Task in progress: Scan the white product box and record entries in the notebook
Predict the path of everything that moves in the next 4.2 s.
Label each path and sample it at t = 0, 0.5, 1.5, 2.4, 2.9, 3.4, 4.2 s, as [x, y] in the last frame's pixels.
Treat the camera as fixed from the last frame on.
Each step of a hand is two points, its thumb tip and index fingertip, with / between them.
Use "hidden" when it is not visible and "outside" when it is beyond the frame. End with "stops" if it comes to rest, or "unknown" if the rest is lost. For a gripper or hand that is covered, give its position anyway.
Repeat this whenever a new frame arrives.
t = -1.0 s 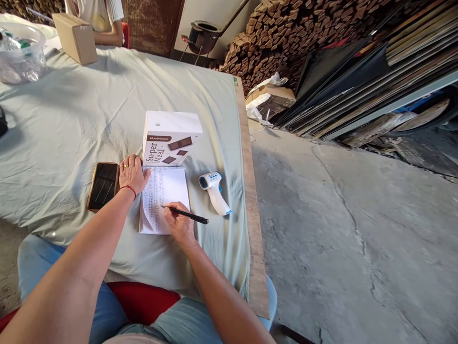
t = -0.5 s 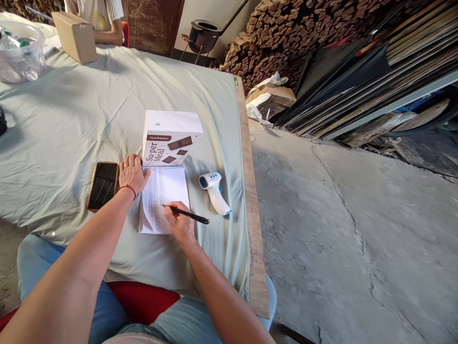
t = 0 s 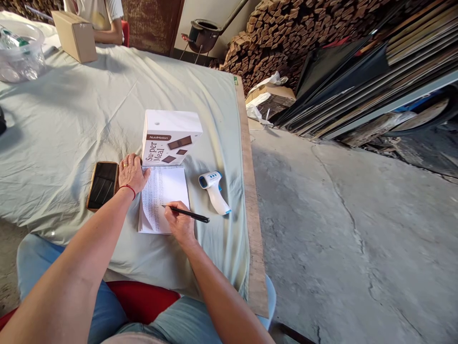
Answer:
black pen: [187, 213] [187, 212] [189, 213] [200, 217] [187, 212] stops
white and blue handheld infrared scanner: [214, 192] [214, 192] [214, 192] [214, 192] [214, 192] [211, 178] [182, 135]
white Super Meal product box: [170, 139] [170, 139] [170, 139] [170, 139] [170, 139] [169, 134] [160, 136]
left hand: [147, 169]/[141, 161] [146, 168]/[141, 161] [146, 169]/[142, 161] [146, 169]/[141, 160] [144, 163]/[132, 142] [150, 159]/[141, 143] [143, 155]/[141, 152]
right hand: [168, 208]/[166, 209] [168, 207]/[167, 209] [170, 207]/[168, 209] [187, 201]/[182, 193] [206, 194]/[211, 183] [202, 190]/[204, 182] [177, 142]/[172, 158]

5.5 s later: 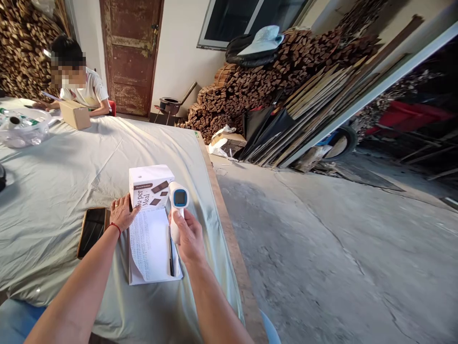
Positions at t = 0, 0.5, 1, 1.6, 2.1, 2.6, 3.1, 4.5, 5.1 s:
black pen: [171, 252] [171, 252] [171, 252] [183, 249] [180, 258] [175, 260] stops
white and blue handheld infrared scanner: [177, 206] [190, 225] [187, 238] stops
left hand: [138, 206]/[132, 195] [137, 205]/[130, 195] [138, 205]/[131, 199] [144, 243]/[135, 219] [144, 249]/[142, 230] stops
right hand: [174, 210]/[170, 216] [185, 229]/[190, 224] [175, 236]/[179, 232] [176, 242]/[174, 230] [159, 255]/[157, 252] [159, 255]/[157, 255] stops

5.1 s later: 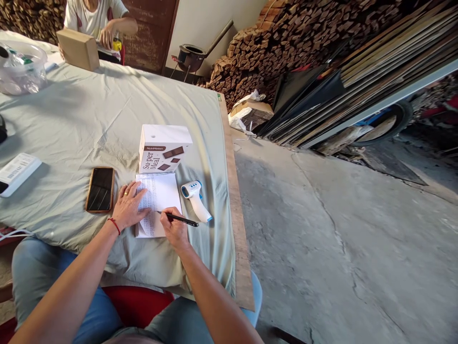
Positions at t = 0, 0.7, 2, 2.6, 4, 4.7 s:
black pen: [179, 218] [179, 217] [189, 217] [190, 218] [185, 205] [184, 206]

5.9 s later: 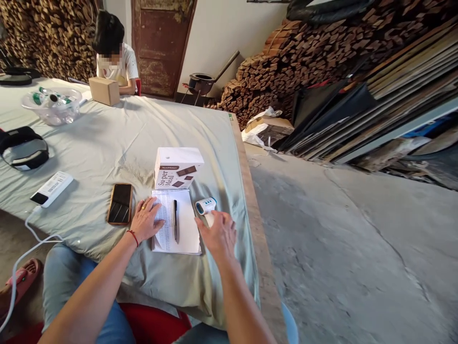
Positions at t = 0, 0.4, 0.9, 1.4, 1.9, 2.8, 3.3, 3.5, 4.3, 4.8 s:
black pen: [175, 220] [175, 220] [175, 220] [175, 220] [175, 220] [175, 220] [175, 220] [175, 220] [195, 214] [198, 237]
white and blue handheld infrared scanner: [208, 210] [205, 208] [191, 185] [191, 176] [191, 175] [205, 179] [242, 203] [219, 213] [218, 223] [218, 223]
left hand: [162, 221]/[163, 208] [159, 206]/[157, 196] unknown
right hand: [197, 218]/[208, 215] [202, 215]/[207, 216] [186, 192]/[183, 200] [188, 181]/[183, 192] [188, 179]/[183, 190] [201, 183]/[194, 198] [232, 207]/[224, 216] [214, 220]/[220, 216] [177, 222]/[182, 226] [178, 230]/[180, 231]

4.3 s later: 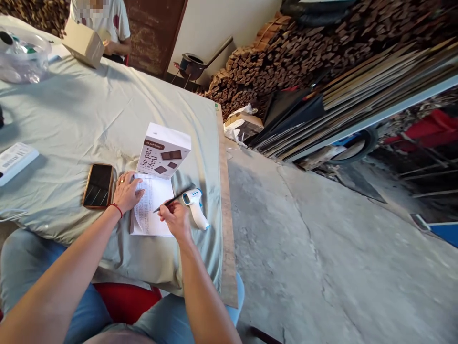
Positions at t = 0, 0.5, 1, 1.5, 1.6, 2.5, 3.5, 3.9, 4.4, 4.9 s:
black pen: [174, 199] [175, 220] [172, 219] [171, 219] [171, 219] [171, 219] [173, 220] [172, 219] [169, 219] [166, 214]
right hand: [156, 206]/[160, 210] [156, 214]/[157, 216] [154, 214]/[155, 216] [154, 215]/[155, 217] [154, 214]/[155, 217] [155, 214]/[156, 217] [157, 214]/[158, 217] [157, 214]/[158, 217] [168, 208]/[160, 198] [179, 208]/[169, 194]

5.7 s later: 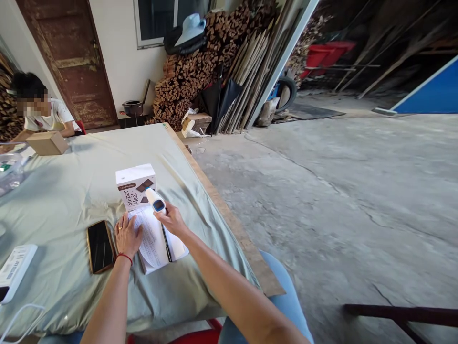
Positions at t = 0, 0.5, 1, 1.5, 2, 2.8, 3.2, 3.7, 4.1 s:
black pen: [167, 244] [167, 244] [167, 244] [167, 244] [167, 244] [167, 244] [167, 245] [167, 250] [176, 249]
white and blue handheld infrared scanner: [157, 204] [148, 199] [150, 198] [150, 196] [173, 220] [191, 223] [196, 233] stops
left hand: [139, 226]/[136, 218] [142, 228]/[135, 217] [142, 228]/[135, 218] [142, 228]/[135, 218] [142, 228]/[136, 217] [154, 253]/[148, 238] [152, 269]/[159, 265] [156, 271]/[161, 269] [158, 265]/[158, 256]
right hand: [156, 213]/[155, 211] [145, 207]/[145, 205] [146, 206]/[148, 208] [145, 204]/[148, 206] [163, 228]/[172, 234] [191, 232]/[194, 229] [165, 239]/[164, 234] [163, 244]/[160, 236] [162, 245]/[158, 242]

